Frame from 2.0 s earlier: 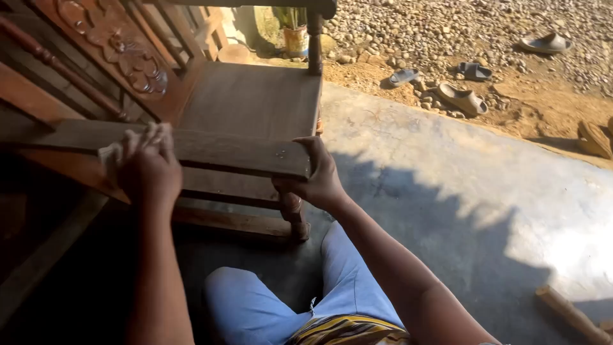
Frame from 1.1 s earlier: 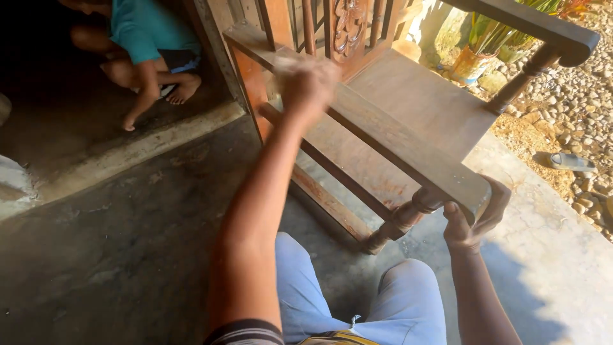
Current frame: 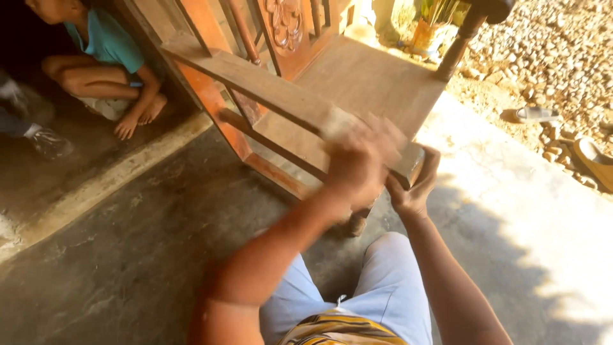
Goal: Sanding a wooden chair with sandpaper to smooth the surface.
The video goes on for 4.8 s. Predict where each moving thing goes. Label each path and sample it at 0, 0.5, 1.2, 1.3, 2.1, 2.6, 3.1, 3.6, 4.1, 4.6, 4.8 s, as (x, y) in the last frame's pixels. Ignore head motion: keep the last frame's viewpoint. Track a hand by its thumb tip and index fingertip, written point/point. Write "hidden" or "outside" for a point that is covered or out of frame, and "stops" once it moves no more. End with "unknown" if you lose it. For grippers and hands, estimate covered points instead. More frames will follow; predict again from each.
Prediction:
folded piece of sandpaper: (342, 127) (299, 110) (239, 70) (237, 66) (221, 58) (233, 66) (193, 64) (202, 81) (298, 143) (300, 131) (219, 56)
left hand: (391, 161)/(388, 148) (335, 127)/(346, 115) (259, 79)/(271, 73) (255, 78)/(267, 72) (233, 69)/(246, 58) (249, 67)/(258, 58) (222, 65)/(232, 58) (231, 75)/(241, 76) (330, 181)/(343, 163) (321, 163)/(335, 165) (244, 50)/(265, 52)
right hand: (371, 179)/(407, 146) (365, 180)/(402, 150) (352, 184)/(394, 151) (343, 186)/(384, 151) (315, 187)/(336, 158) (315, 177)/(349, 153) (318, 176)/(347, 159) (313, 176)/(347, 151) (427, 176)/(426, 161) (369, 182)/(385, 163) (367, 167)/(374, 155)

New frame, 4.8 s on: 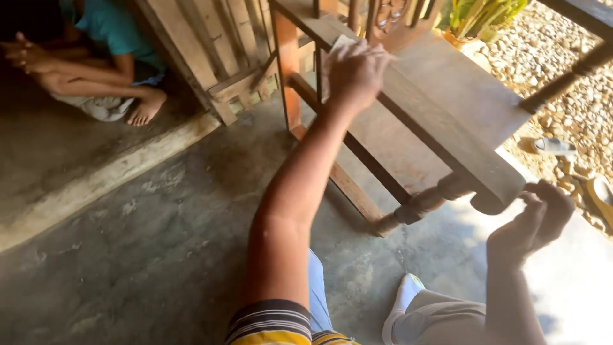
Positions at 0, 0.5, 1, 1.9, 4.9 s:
folded piece of sandpaper: (345, 51) (325, 85) (342, 66) (314, 38) (294, 8)
left hand: (386, 51)/(394, 57) (349, 89)/(336, 65) (357, 52)/(343, 36) (322, 28)/(312, 15) outside
right hand: (531, 200)/(538, 188) (511, 150)/(488, 165) (482, 176)/(474, 170) (489, 171)/(483, 157) unknown

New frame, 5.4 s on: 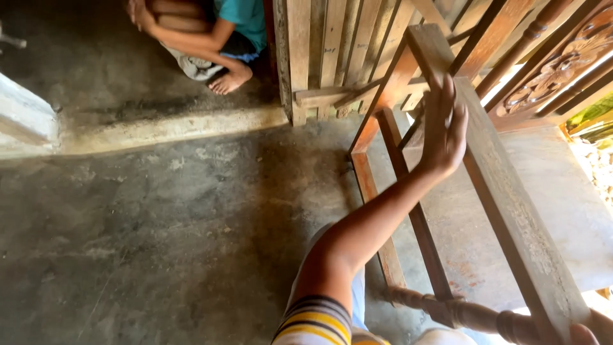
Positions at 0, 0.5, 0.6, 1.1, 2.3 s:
folded piece of sandpaper: (433, 105) (439, 85) (427, 62) (455, 131) (518, 342)
left hand: (458, 88)/(444, 62) (454, 78)/(442, 57) (445, 62)/(431, 43) (485, 138)/(470, 98) outside

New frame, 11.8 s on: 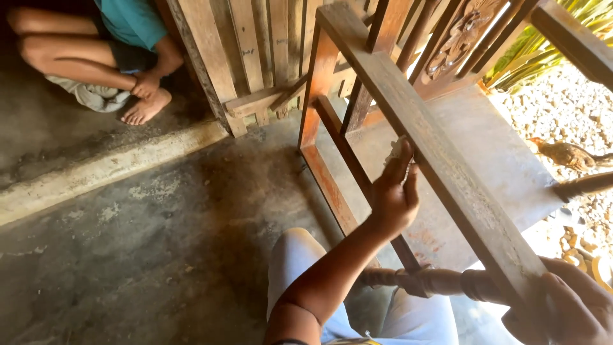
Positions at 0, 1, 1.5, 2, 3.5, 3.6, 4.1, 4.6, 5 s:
folded piece of sandpaper: (398, 156) (408, 189) (397, 149) (351, 106) (496, 323) outside (483, 306) (476, 338) (468, 327)
left hand: (412, 160)/(404, 131) (419, 195)/(409, 164) (416, 171)/(410, 146) (375, 116)/(368, 94) (521, 342)/(524, 323) outside (513, 331)/(522, 312) outside/(506, 337) outside/(500, 329)

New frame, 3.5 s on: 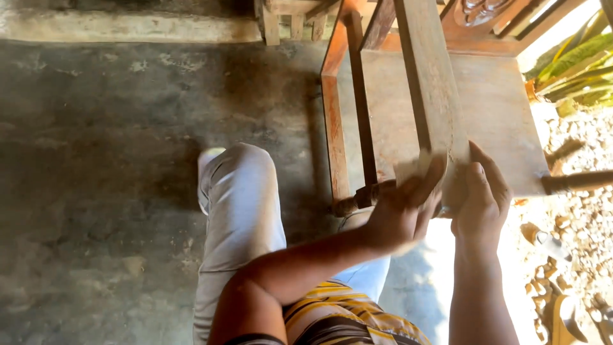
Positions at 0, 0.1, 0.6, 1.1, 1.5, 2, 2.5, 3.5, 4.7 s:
folded piece of sandpaper: (419, 171) (419, 195) (415, 163) (400, 190) (396, 177) (413, 154) (406, 194) (403, 186) (408, 182)
left hand: (435, 199)/(439, 163) (431, 222)/(437, 186) (434, 195)/(442, 161) (410, 208)/(422, 184) (412, 203)/(420, 174) (423, 189)/(429, 163) (417, 219)/(427, 194) (425, 215)/(435, 192) (426, 211)/(438, 191)
right hand: (478, 169)/(470, 145) (480, 166)/(473, 142) (477, 161)/(470, 141) (472, 160)/(468, 146) (472, 151)/(465, 138) (485, 156)/(471, 138) (479, 159)/(466, 138) stops

